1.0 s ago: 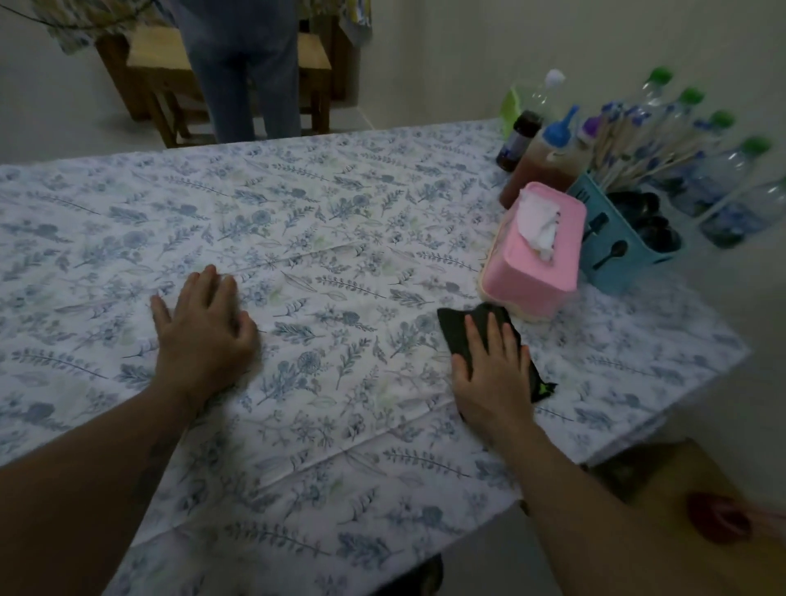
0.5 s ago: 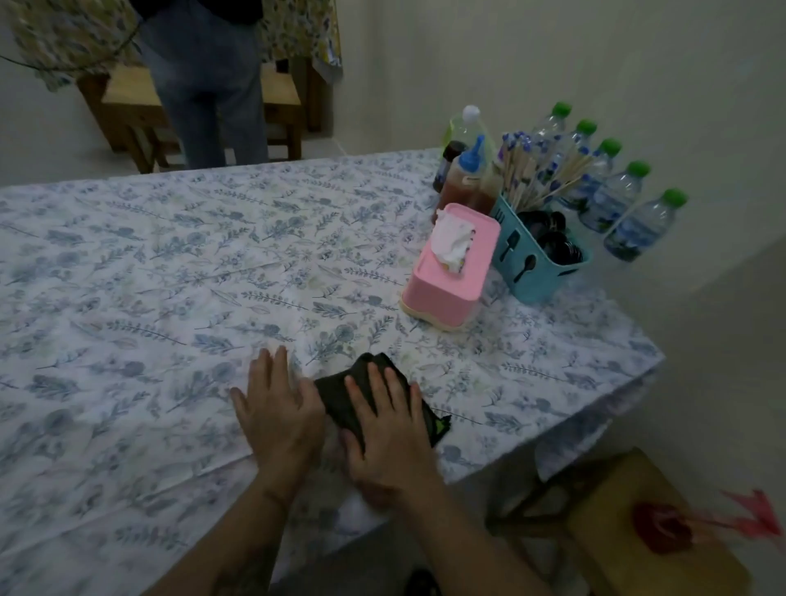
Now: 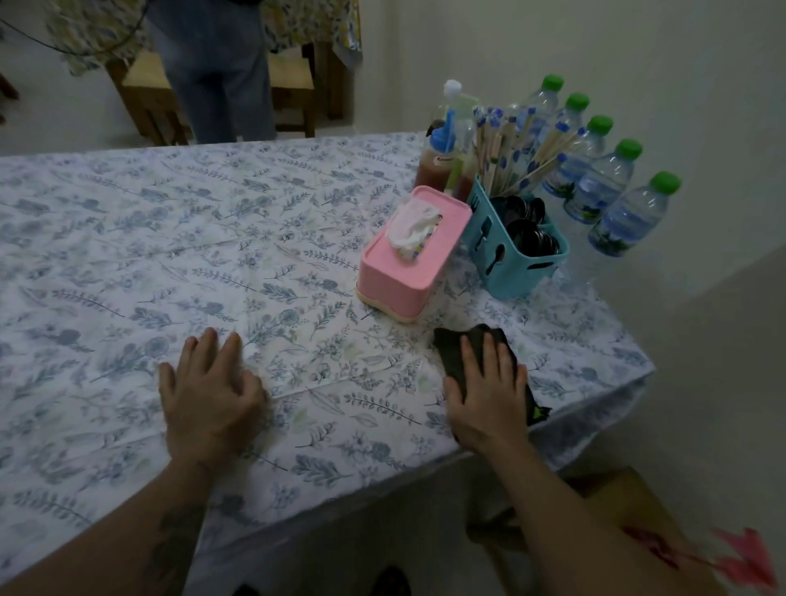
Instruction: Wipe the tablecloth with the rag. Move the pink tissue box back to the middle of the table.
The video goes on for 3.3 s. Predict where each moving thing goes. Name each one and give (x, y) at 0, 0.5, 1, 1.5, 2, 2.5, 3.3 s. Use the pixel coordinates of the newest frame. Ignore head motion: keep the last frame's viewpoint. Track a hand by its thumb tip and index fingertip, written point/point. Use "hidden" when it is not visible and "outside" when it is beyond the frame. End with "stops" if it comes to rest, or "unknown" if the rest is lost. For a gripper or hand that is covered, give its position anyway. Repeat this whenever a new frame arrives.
dark green rag: (486, 372) (450, 372) (469, 383) (466, 361) stops
pink tissue box: (411, 252) (411, 252) (411, 252) (413, 246) (391, 243) (183, 229) (81, 238)
left hand: (248, 375)/(232, 335) (249, 374)/(234, 336) (259, 342)/(248, 312) (412, 256)/(345, 242) (424, 265)/(346, 224) (112, 260)/(76, 184) outside
right hand: (449, 373)/(468, 335) (417, 384)/(427, 340) (442, 344)/(453, 317) (440, 220)/(450, 196) (421, 205)/(433, 181) (217, 200)/(244, 172) (77, 228)/(133, 186)

